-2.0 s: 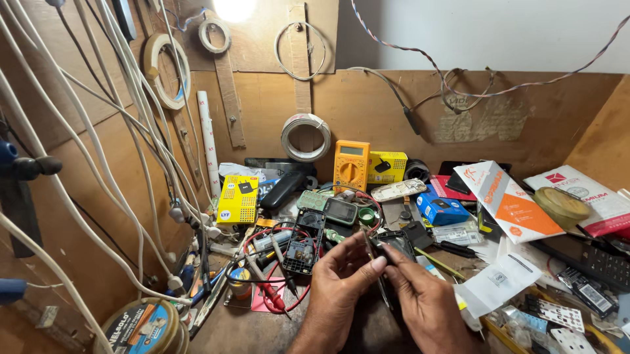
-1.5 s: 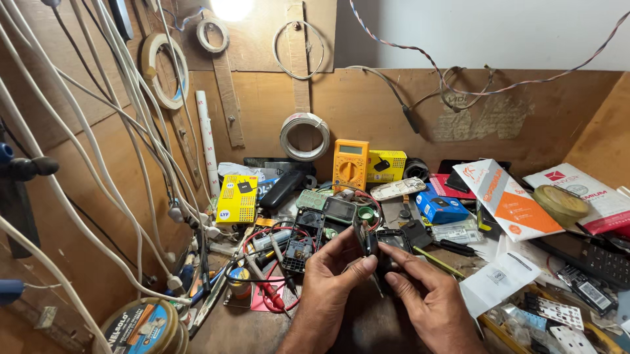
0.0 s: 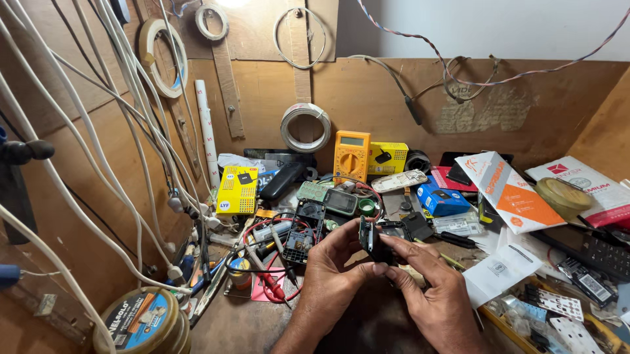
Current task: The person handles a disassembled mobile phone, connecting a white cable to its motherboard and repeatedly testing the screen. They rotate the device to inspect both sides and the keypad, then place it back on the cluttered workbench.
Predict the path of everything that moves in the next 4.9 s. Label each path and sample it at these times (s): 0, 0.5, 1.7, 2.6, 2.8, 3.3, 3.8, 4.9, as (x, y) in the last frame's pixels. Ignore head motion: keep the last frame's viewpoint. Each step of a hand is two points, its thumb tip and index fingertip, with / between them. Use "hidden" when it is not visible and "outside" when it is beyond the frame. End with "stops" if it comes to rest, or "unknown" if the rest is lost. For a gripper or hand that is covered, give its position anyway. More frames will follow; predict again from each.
phone motherboard with screen and white keypad: (366, 241) (365, 243) (343, 235) (343, 240) (341, 240) (340, 239) (344, 240) (347, 241)
black phone battery: (379, 247) (379, 248) (356, 233) (362, 233) stops
left hand: (382, 269)/(368, 223) (383, 269)/(371, 225) (361, 250)/(349, 213) (364, 248)/(350, 215) (360, 249)/(349, 213) (362, 248)/(348, 213) (364, 250)/(350, 217) (363, 253)/(354, 215)
right hand: (386, 273)/(387, 238) (386, 272)/(386, 237) (360, 245)/(362, 220) (357, 248)/(376, 226) (356, 252)/(377, 236) (357, 253)/(378, 233) (359, 249)/(376, 235) (360, 249)/(376, 239)

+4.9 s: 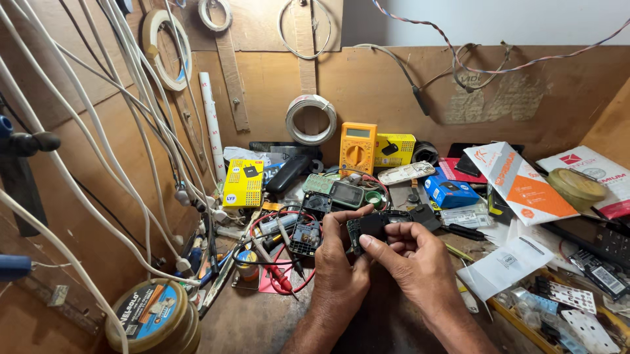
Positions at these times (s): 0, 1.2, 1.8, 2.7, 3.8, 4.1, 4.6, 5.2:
phone motherboard with screen and white keypad: (354, 235) (358, 236) (360, 237) (361, 238) (391, 229) (406, 223) (403, 224) (400, 225)
left hand: (371, 247)/(363, 208) (372, 249)/(364, 209) (374, 249)/(367, 214) (373, 250)/(367, 213) (388, 260)/(370, 201) (390, 256)/(374, 202) (380, 214)/(387, 197) (391, 209)/(403, 207)
right hand: (368, 243)/(384, 233) (371, 243)/(386, 233) (372, 243)/(384, 228) (373, 241)/(387, 229) (415, 216)/(393, 219) (442, 209)/(400, 210) (433, 210)/(397, 213) (430, 206)/(398, 213)

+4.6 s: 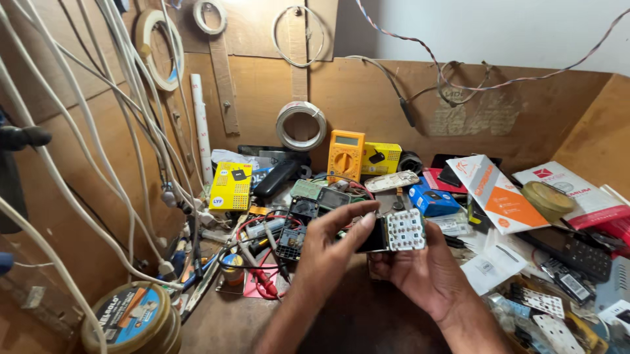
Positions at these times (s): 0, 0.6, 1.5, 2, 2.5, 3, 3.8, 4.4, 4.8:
left hand: (370, 221)/(376, 206) (380, 217)/(391, 216) stops
right hand: (420, 219)/(385, 221) (417, 215)/(386, 221) (412, 216)/(383, 223) stops

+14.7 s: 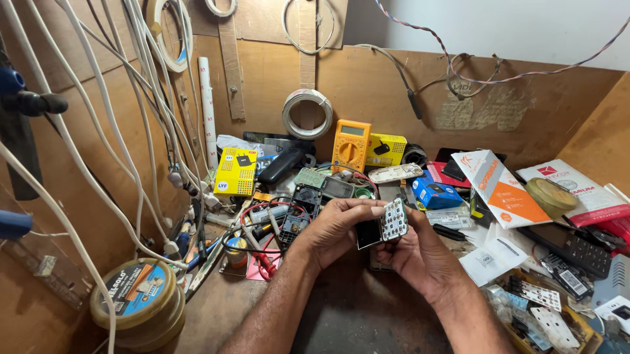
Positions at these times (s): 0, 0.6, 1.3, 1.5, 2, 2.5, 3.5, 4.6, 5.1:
phone motherboard with screen and white keypad: (382, 225) (383, 225) (382, 226) (383, 227) (405, 215) (428, 211) (409, 215) outside outside
black phone battery: hidden hidden hidden hidden hidden hidden hidden (419, 253) (394, 283)
left hand: (377, 211)/(388, 206) (377, 210)/(390, 207) (376, 210)/(389, 207) (376, 211)/(389, 209) (349, 174)/(368, 174) (343, 172)/(352, 161) (408, 241)/(406, 191) (331, 331)/(333, 324) outside
right hand: (408, 207)/(376, 212) (407, 205)/(379, 211) (407, 206)/(379, 212) (407, 207)/(378, 214) (441, 200)/(399, 199) (474, 196)/(419, 191) (435, 204)/(403, 203) (430, 238)/(443, 235) outside

